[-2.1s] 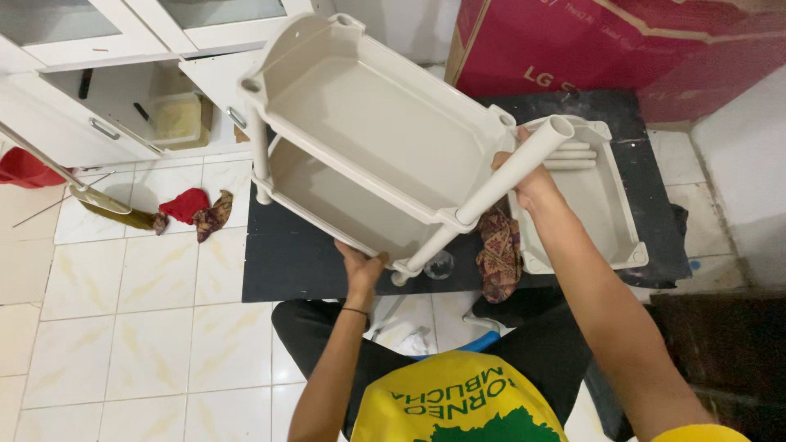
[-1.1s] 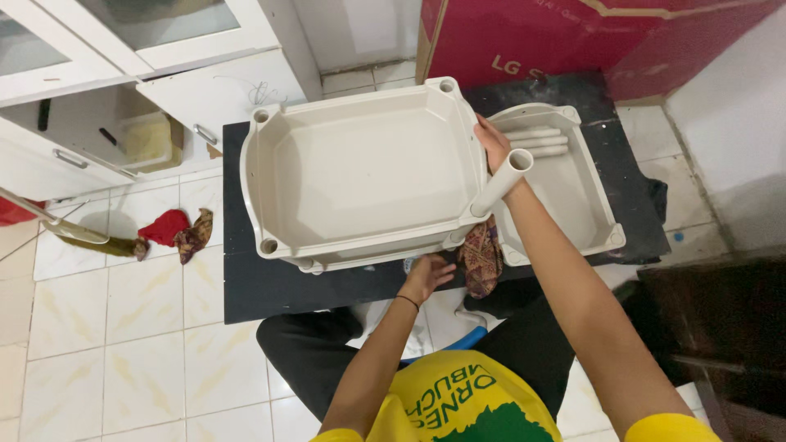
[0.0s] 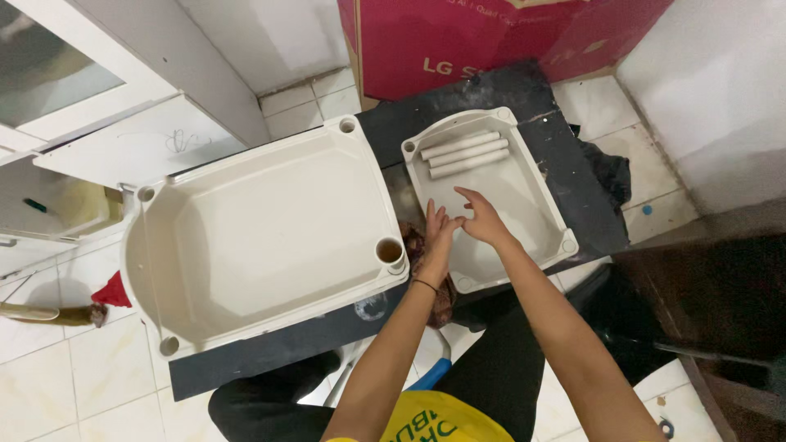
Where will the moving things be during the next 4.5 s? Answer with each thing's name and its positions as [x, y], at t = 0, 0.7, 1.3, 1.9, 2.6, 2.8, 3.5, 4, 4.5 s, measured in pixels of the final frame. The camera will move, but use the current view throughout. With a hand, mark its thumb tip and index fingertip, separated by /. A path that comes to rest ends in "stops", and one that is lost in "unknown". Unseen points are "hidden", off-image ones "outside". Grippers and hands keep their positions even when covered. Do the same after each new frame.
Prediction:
white plastic tube: [469, 163] [472, 163] [467, 187] [498, 222] [445, 288] [393, 299] [379, 216] [319, 243] [168, 321]
left hand: [458, 220]/[431, 201] [450, 217]/[425, 202] [457, 232]/[430, 206] [471, 247]/[467, 227] [429, 316]/[428, 282] [402, 323]/[400, 285] [404, 306]/[418, 262] [299, 339]/[320, 233] [169, 302]/[168, 262]
right hand: [459, 221]/[457, 189] [450, 200]/[440, 174] [463, 199]/[463, 179] [523, 196]/[520, 178] [517, 220]/[495, 186] [448, 236]/[436, 198] [419, 181]/[394, 106] [398, 143]/[416, 55] [247, 267]/[269, 222]

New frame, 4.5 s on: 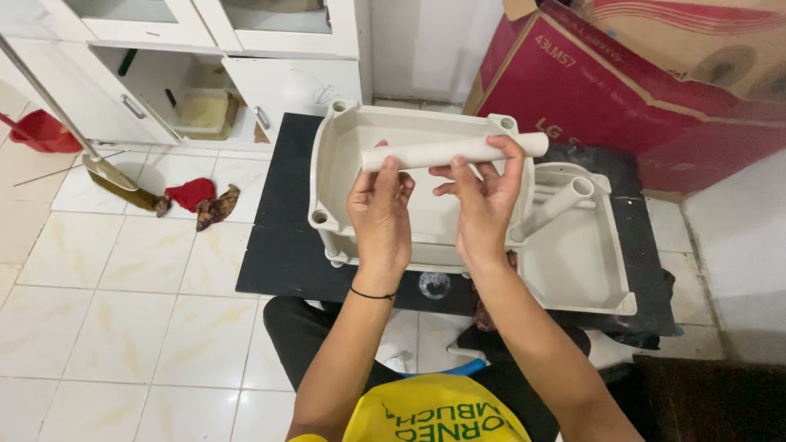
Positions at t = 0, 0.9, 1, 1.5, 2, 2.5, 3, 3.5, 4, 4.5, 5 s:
two-tier white plastic rack: [420, 187] [430, 175] [431, 176] [429, 176] [427, 176] [422, 176] [397, 180] [390, 168] [391, 164] [396, 167] [389, 170]
white plastic tube: [454, 151] [339, 183] [336, 182] [312, 183] [319, 186] [321, 198] [305, 238] [393, 240] [409, 241] [463, 240] [463, 244]
left hand: [392, 163]/[389, 141] [326, 229]/[318, 202] [329, 229]/[319, 201] [332, 229]/[307, 197] [334, 230]/[326, 215] [340, 239]/[331, 227] [341, 262]/[328, 251] [393, 266]/[381, 256] [408, 273]/[396, 254] [453, 270]/[449, 255] [455, 280]/[454, 274]
right hand: [459, 163]/[486, 140] [334, 204]/[327, 186] [330, 203]/[322, 185] [313, 206]/[318, 162] [323, 237]/[321, 200] [395, 246]/[383, 233] [396, 256]/[385, 244] [434, 236]/[420, 222] [421, 256]/[455, 226] [450, 231]/[454, 210] [474, 261]/[449, 224]

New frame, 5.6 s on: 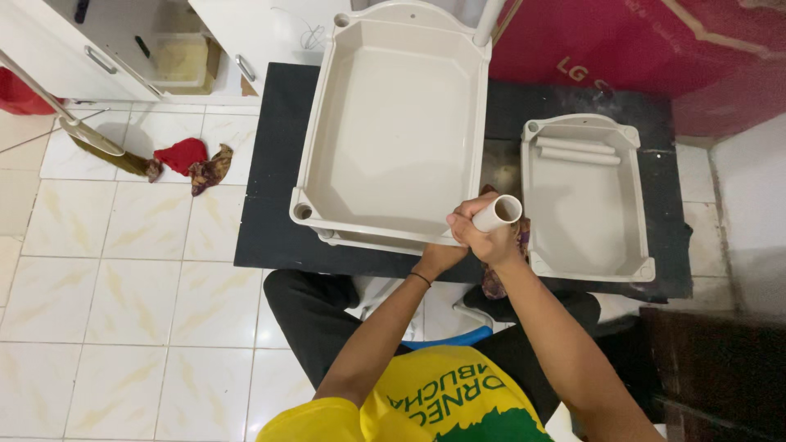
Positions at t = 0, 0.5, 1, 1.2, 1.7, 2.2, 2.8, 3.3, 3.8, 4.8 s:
two-tier white plastic rack: [395, 133] [386, 138] [393, 128] [396, 133] [369, 136] [368, 142] [371, 139] [398, 131] [385, 135] [395, 139]
white plastic tube: [489, 217] [480, 219] [486, 208] [481, 214] [471, 211] [474, 213] [483, 208] [579, 179] [565, 192] [510, 200]
left hand: [471, 233]/[469, 226] [459, 257]/[459, 242] [471, 234]/[467, 221] [469, 254]/[469, 245] [458, 231]/[455, 218] [463, 245]/[461, 226] [469, 236]/[466, 226] [468, 241]/[468, 220] [462, 239]/[465, 222] [491, 235]/[485, 220]
right hand: [450, 216]/[472, 236] [442, 242]/[473, 236] [445, 224]/[470, 232] [450, 242]/[469, 240] [439, 226]/[470, 230] [445, 235]/[474, 232] [446, 214]/[465, 232] [555, 197]/[540, 208] [523, 190]/[526, 211] [476, 200]/[485, 215]

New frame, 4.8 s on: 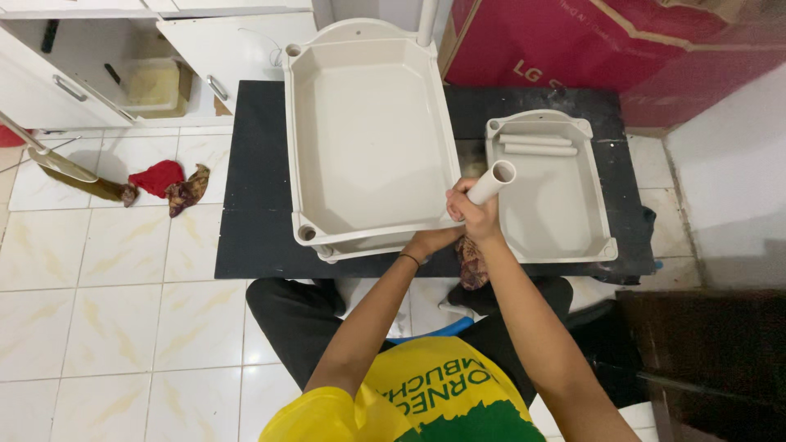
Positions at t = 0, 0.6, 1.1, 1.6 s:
white plastic tube: [483, 189] [483, 195] [528, 140] [523, 70]
left hand: [472, 225]/[465, 212] [247, 152]/[248, 155] [347, 192]/[347, 178] [394, 208]/[377, 201]
right hand: [450, 190]/[458, 203] [435, 255]/[440, 247] [452, 200]/[472, 180] [491, 154]/[484, 141]

